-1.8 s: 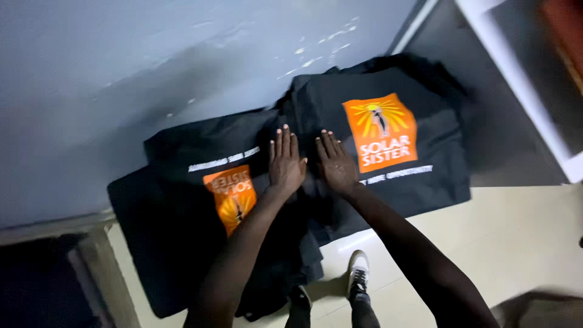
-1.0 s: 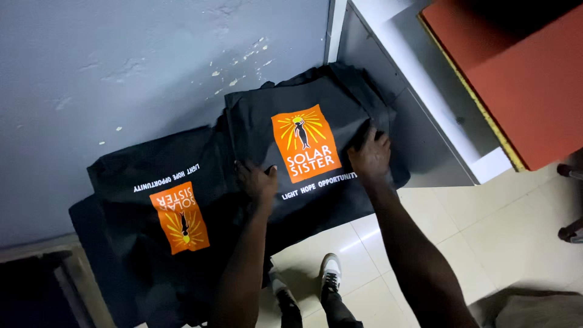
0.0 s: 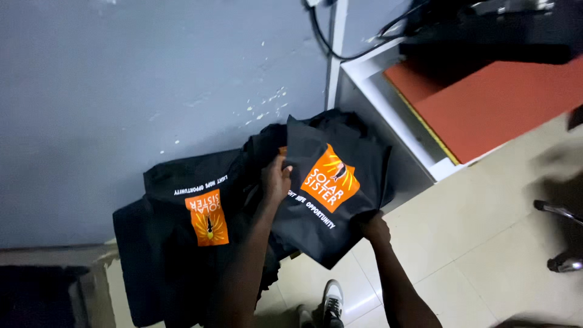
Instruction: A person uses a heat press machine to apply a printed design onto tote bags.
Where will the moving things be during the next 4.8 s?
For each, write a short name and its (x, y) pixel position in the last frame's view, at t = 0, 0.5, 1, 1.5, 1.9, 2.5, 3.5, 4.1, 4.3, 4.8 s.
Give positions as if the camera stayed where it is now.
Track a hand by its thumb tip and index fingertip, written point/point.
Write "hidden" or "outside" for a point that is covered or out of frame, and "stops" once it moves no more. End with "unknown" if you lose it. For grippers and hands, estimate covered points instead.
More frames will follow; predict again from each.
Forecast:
black Solar Sister tote bag: (330, 190) (395, 178) (480, 234) (553, 224) (567, 189) (547, 150) (543, 122) (529, 124) (554, 134) (534, 110)
left hand: (291, 168)/(288, 161) (391, 180)/(395, 174) (466, 174)/(461, 172) (530, 157)/(528, 153) (516, 130)/(521, 120) (532, 139)/(524, 125) (503, 123)/(497, 109) (493, 142)/(472, 164) (497, 136)/(484, 157) (481, 128)/(463, 145)
right hand: (358, 217)/(376, 214) (408, 180)/(413, 174) outside/(581, 199) outside outside outside outside outside outside outside

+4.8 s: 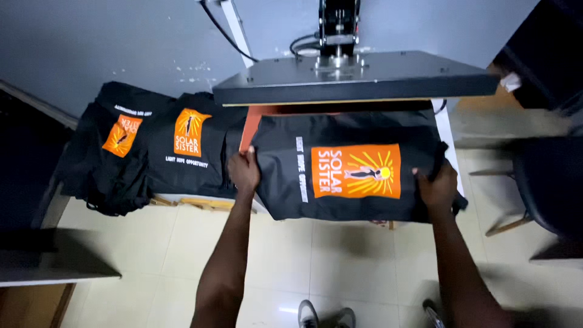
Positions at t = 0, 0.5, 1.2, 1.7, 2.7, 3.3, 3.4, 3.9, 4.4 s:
black Solar Sister tote bag: (351, 169) (351, 168) (352, 157) (337, 147) (343, 141) stops
left hand: (250, 147)/(244, 157) (264, 185)/(268, 190) (264, 177)/(262, 175) (254, 174)/(254, 177) (273, 160)/(251, 152) (293, 174)/(279, 158) (293, 177)/(280, 156) (280, 185)/(278, 157) (282, 187)/(278, 161)
right hand: (417, 168)/(441, 155) (438, 194)/(444, 203) (466, 198)/(457, 175) (434, 168)/(435, 164) (427, 169)/(451, 154) (395, 188)/(386, 169) (397, 187)/(392, 170) (393, 198)/(397, 169) (387, 197)/(396, 167)

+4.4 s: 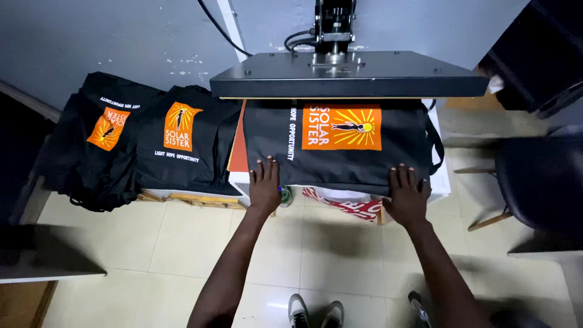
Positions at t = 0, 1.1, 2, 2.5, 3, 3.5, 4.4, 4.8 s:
black Solar Sister tote bag: (337, 141) (338, 180) stops
black heat press lid with lever handle: (342, 71) (342, 71) (337, 73) (334, 106) (333, 115) (330, 124) stops
left hand: (279, 188)/(275, 161) (353, 63)/(350, 22) outside outside (336, 133)/(327, 137) (328, 154)/(330, 152) (330, 161)/(322, 158) (331, 160)/(323, 154)
right hand: (383, 199)/(392, 169) (414, 89)/(416, 48) outside outside (337, 142)/(341, 134) (322, 164)/(333, 161) (332, 157)/(334, 159) (330, 160)/(334, 157)

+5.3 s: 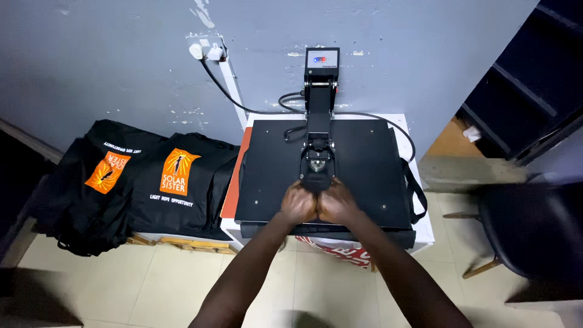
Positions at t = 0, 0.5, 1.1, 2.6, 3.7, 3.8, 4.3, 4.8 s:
black heat press lid with lever handle: (319, 170) (318, 170) (318, 168) (320, 178) (322, 138) (322, 135) (321, 125) (328, 128)
left hand: (319, 207)/(315, 199) (320, 206)/(315, 201) (317, 193)/(315, 168) (314, 155)/(315, 162) outside outside outside outside
right hand: (319, 207)/(322, 209) (321, 210)/(324, 210) (316, 188)/(312, 177) (323, 143)/(324, 150) outside outside outside outside

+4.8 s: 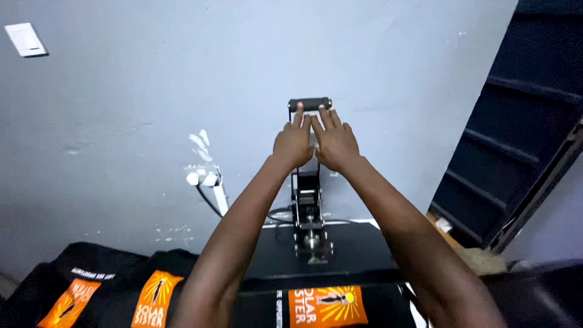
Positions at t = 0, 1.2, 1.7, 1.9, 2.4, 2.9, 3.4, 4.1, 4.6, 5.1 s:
black Solar Sister tote bag: (323, 307) (323, 307) (323, 327) outside outside outside outside outside outside outside
left hand: (312, 147)/(307, 118) outside/(320, 317) outside outside outside outside outside outside outside outside
right hand: (318, 149)/(313, 119) outside outside outside outside/(327, 324) (338, 305)/(348, 295) (367, 324)/(376, 319) (362, 326)/(361, 319) outside outside

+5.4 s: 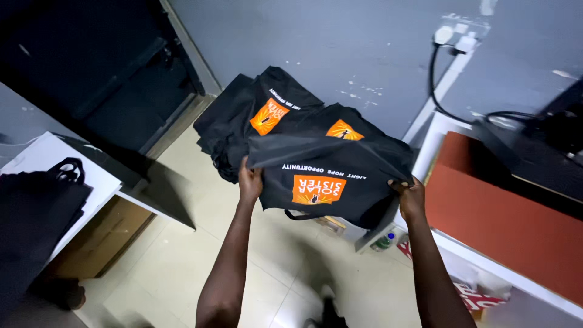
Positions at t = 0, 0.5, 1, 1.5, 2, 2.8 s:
black Solar Sister tote bag: (323, 179) (269, 137) (251, 95) (266, 98) (268, 106) (272, 107)
left hand: (259, 161)/(257, 152) (229, 99)/(227, 97) (228, 61)/(227, 61) (271, 90)/(275, 82) (273, 100)/(274, 89) (325, 131)/(329, 119)
right hand: (393, 183)/(397, 174) (327, 141)/(328, 143) (299, 124)/(304, 125) (294, 112)/(307, 109) (297, 116)/(313, 111) (343, 144)/(359, 139)

